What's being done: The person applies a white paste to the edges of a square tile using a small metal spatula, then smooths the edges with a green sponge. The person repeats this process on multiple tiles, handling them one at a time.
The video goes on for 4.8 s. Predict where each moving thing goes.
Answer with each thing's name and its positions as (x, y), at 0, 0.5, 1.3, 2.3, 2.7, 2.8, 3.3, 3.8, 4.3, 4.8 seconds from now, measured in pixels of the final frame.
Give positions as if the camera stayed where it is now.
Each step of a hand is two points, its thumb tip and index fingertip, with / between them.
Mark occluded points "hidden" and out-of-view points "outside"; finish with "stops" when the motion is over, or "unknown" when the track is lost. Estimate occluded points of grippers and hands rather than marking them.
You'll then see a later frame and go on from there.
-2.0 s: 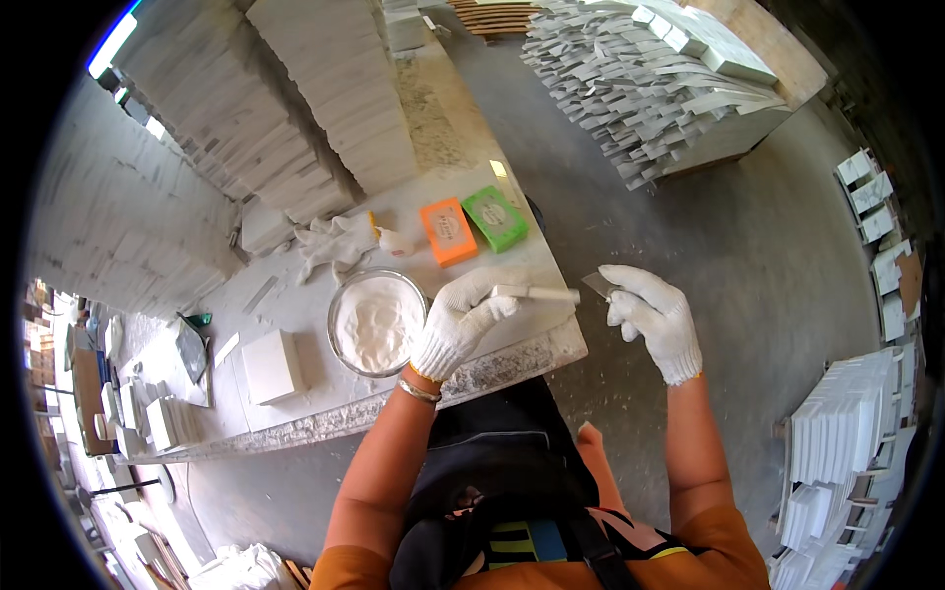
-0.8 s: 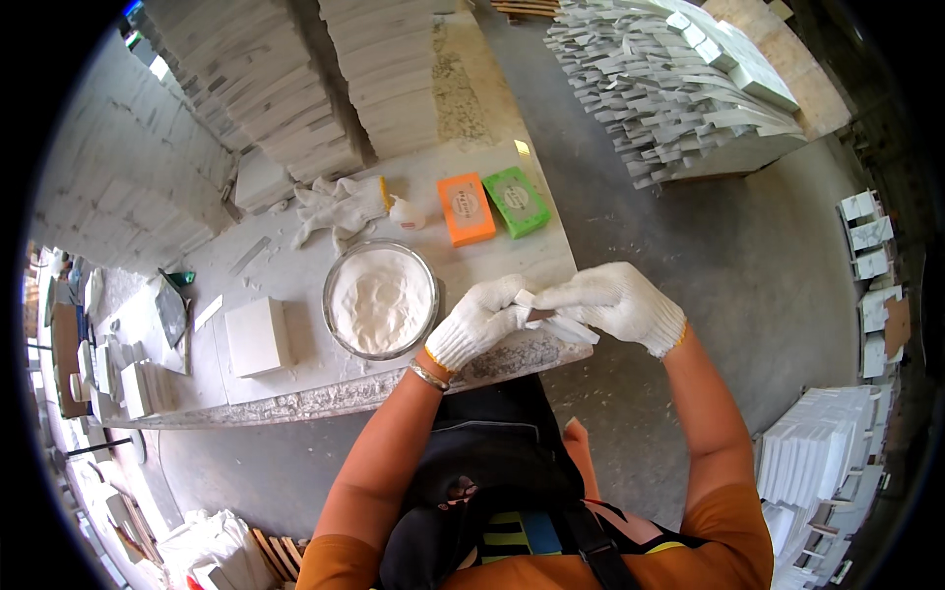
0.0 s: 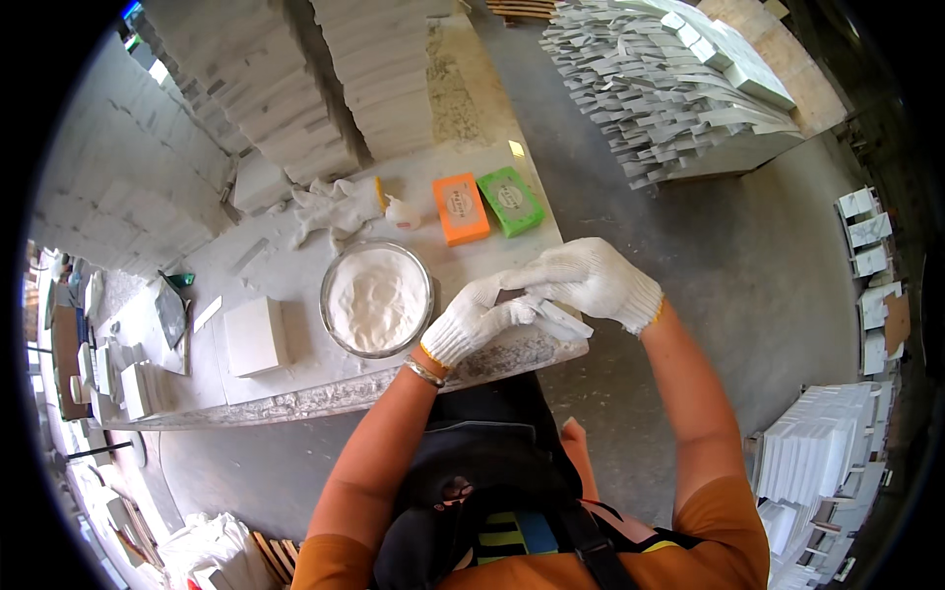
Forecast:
grey-veined white marble tile: (555, 316) (551, 310) (547, 307) (550, 299) (540, 287) (539, 284) (545, 290) (562, 317) (559, 373) (479, 402)
small flat metal spatula: (512, 294) (620, 293) (564, 270) (609, 331) (593, 297) (578, 292) (601, 298) (626, 305) (653, 313) (516, 296)
left hand: (538, 311)/(544, 295) (543, 299)/(551, 272) (537, 347)/(535, 270) (539, 335)/(538, 269) (540, 331)/(533, 262) (543, 323)/(537, 256) (549, 331)/(540, 255) (561, 348)/(561, 279) (527, 356)/(572, 340) (410, 371)/(490, 359)
right hand: (542, 299)/(517, 280) (641, 305)/(621, 282) (581, 282)/(569, 263) (624, 349)/(613, 321) (601, 320)/(603, 300) (590, 307)/(593, 293) (616, 338)/(614, 328) (614, 305)/(602, 305) (642, 338)/(623, 326) (535, 325)/(532, 300)

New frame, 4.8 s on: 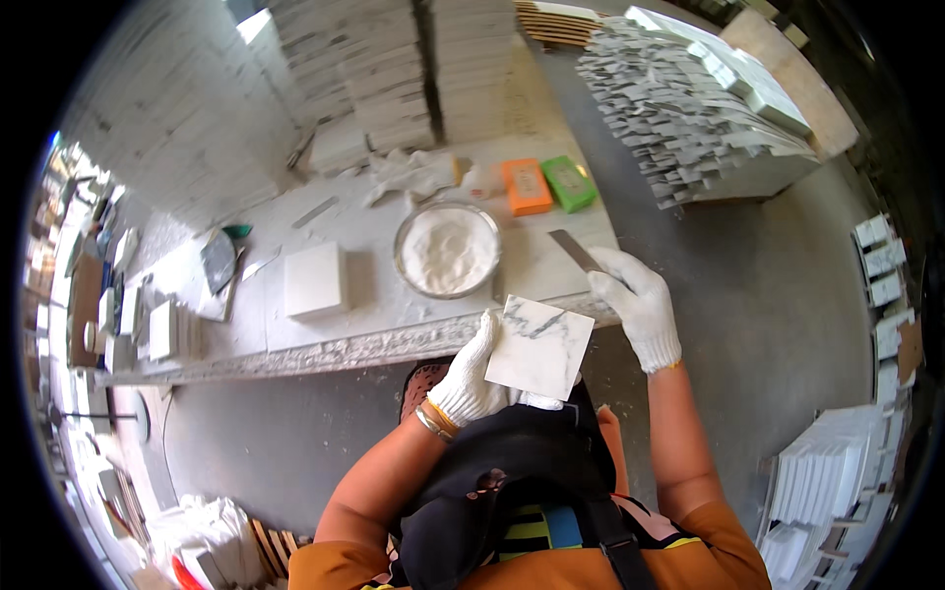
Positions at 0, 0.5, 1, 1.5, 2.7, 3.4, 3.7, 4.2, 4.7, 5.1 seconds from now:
grey-veined white marble tile: (539, 347) (470, 367) (486, 365) (490, 358) (406, 335) (332, 142) stops
small flat metal spatula: (576, 252) (479, 264) stops
left hand: (482, 306)/(547, 313) (412, 342)/(472, 333) (435, 345)/(474, 334) (410, 332)/(495, 327) (371, 349)/(379, 313) (310, 142)/(317, 136) (346, 163)/(324, 150) (340, 159)/(326, 143) (334, 153)/(326, 143) (320, 209)/(288, 178)
right hand: (594, 275)/(589, 258) (486, 262)/(489, 249) (525, 310)/(521, 296) (543, 330)/(523, 332) (477, 327)/(469, 330) (570, 305)/(559, 310) (574, 309)/(562, 314) unknown

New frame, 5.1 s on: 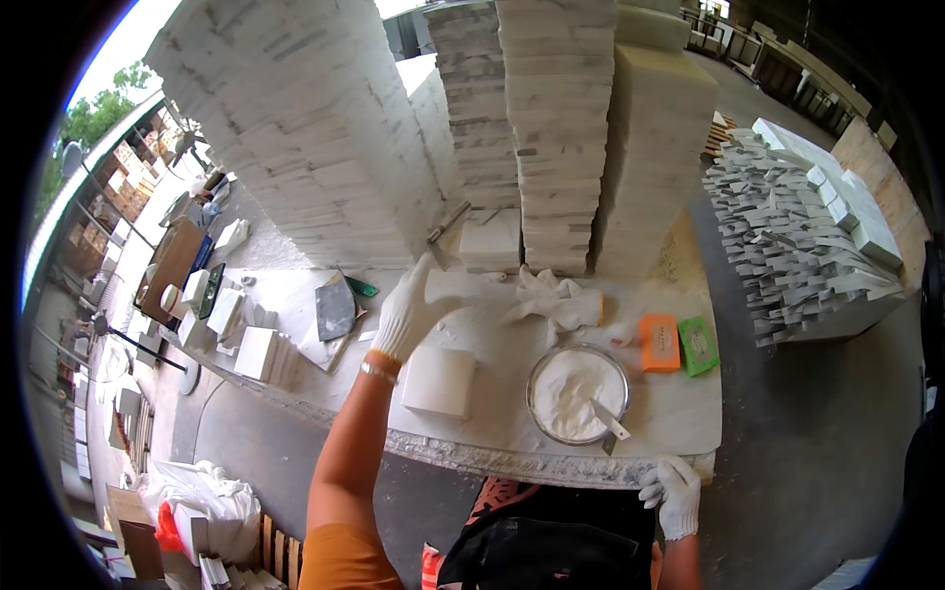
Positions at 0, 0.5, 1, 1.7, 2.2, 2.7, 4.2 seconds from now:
plain white square tile: (439, 379) (443, 376) (485, 433) (579, 513) (566, 486) (534, 470) (516, 429)
small flat metal spatula: (610, 420) (610, 420) (610, 420) (610, 420) (610, 420) (609, 419) (591, 424)
left hand: (461, 304)/(433, 259) (470, 393)/(417, 339) (511, 453)/(442, 384) (557, 513)/(563, 485) (539, 485)/(547, 465) (516, 480)/(522, 452) (510, 447)/(507, 415)
right hand: (665, 465)/(654, 464) (667, 457)/(657, 452) (594, 491)/(583, 467) (621, 478)/(594, 476) (601, 522)/(594, 503) (619, 433)/(631, 409) (627, 431)/(617, 420)

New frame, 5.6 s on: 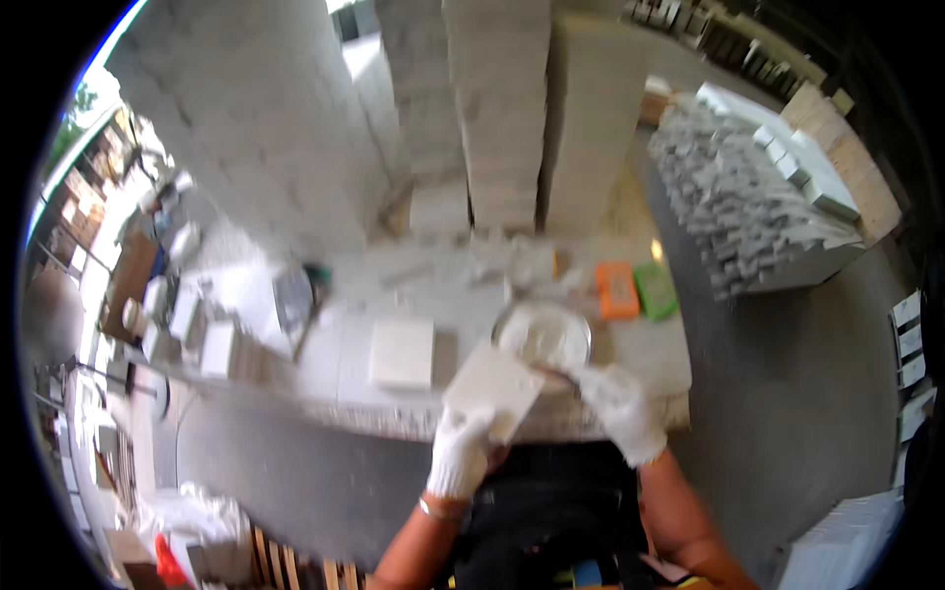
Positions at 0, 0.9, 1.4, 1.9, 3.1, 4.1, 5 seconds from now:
plain white square tile: (493, 392) (503, 348) (502, 363) (496, 363) (492, 355) (486, 327) (487, 316)
small flat metal spatula: (558, 375) (567, 334) (579, 362) (563, 364) (542, 358) (569, 289) (583, 299)
left hand: (481, 372)/(478, 342) (498, 376)/(493, 327) (496, 389)/(488, 343) (492, 388)/(483, 344) (487, 382)/(475, 340) (478, 353)/(469, 314) (481, 342)/(475, 305)
right hand: (590, 350)/(579, 328) (588, 367)/(583, 333) (605, 393)/(598, 364) (594, 393)/(581, 367) (573, 389)/(561, 360) (581, 294)/(576, 281) (615, 302)/(607, 270)

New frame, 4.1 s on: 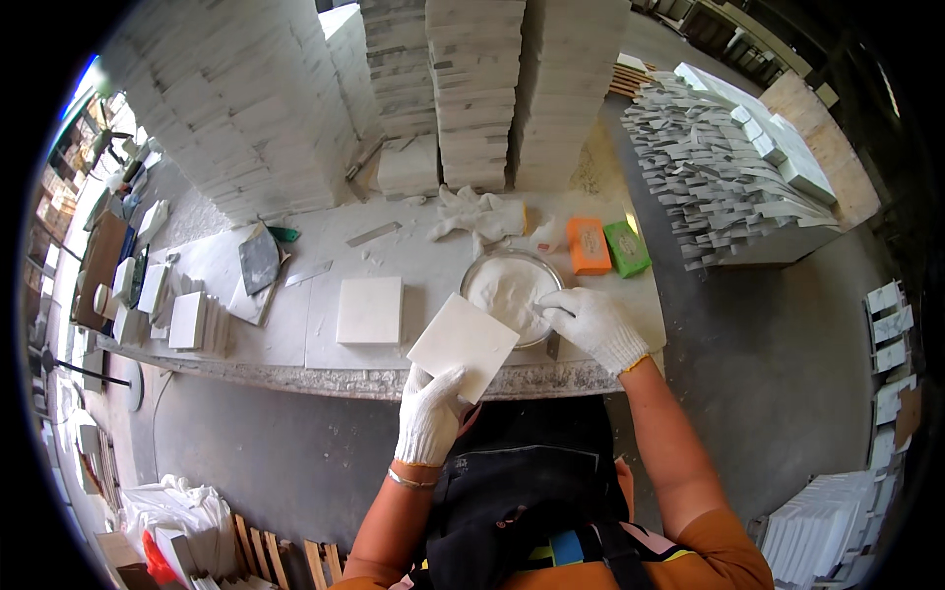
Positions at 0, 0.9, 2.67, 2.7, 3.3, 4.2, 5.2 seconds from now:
plain white square tile: (464, 347) (465, 336) (473, 354) (473, 354) (475, 354) (475, 353) (461, 324)
small plastic glue bottle: (546, 236) hidden (571, 354) (570, 354) (563, 356) (562, 354) (552, 227)
left hand: (457, 370)/(447, 336) (459, 359)/(452, 327) (467, 376)/(459, 342) (467, 376)/(459, 342) (469, 375)/(460, 340) (469, 376)/(459, 342) (450, 339)/(449, 320)
right hand: (551, 312)/(546, 301) (580, 315)/(572, 287) (570, 369)/(566, 343) (570, 369)/(566, 342) (561, 370)/(553, 348) (560, 367)/(552, 345) (552, 244)/(552, 228)

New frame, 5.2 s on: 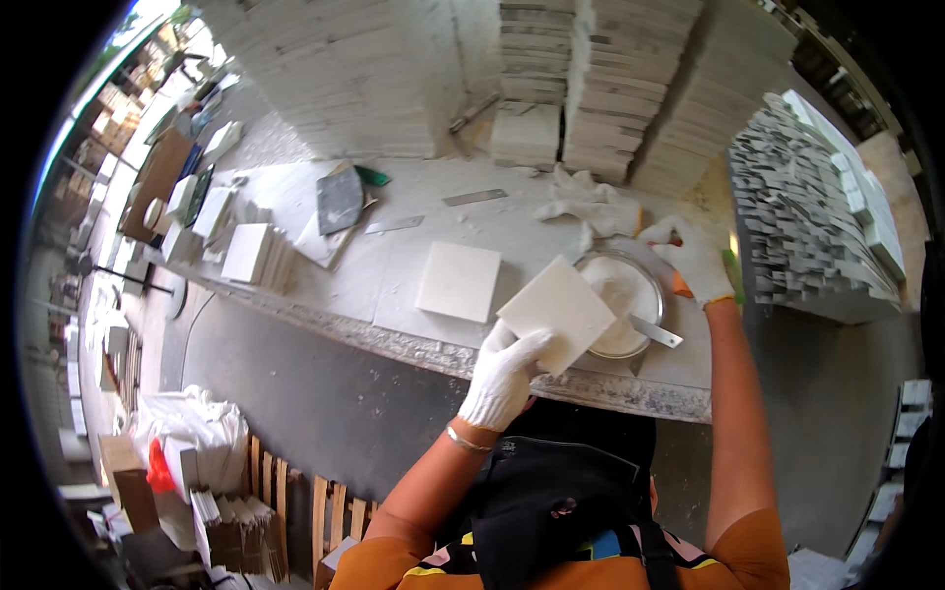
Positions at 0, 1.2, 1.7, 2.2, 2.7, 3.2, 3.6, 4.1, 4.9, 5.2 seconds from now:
plain white square tile: (555, 316) (567, 288) (615, 290) (702, 356) (700, 357) (707, 356) stops
small flat metal spatula: (656, 332) (641, 298) (701, 327) (731, 378) (725, 372) (718, 356) (720, 356) (717, 374) (716, 359) (718, 351)
left hand: (543, 332)/(542, 308) (569, 315)/(555, 274) (609, 316)/(597, 270) (701, 356)/(700, 332) (681, 378)/(683, 315) (684, 392)/(703, 335) stops
right hand: (655, 250)/(658, 232) (660, 307)/(651, 292) (714, 352)/(712, 332) (740, 404)/(740, 385) (735, 392)/(736, 384) (724, 380)/(729, 358) (726, 379)/(731, 356) (722, 397)/(728, 376) (721, 382)/(722, 362) (726, 376)/(726, 355)

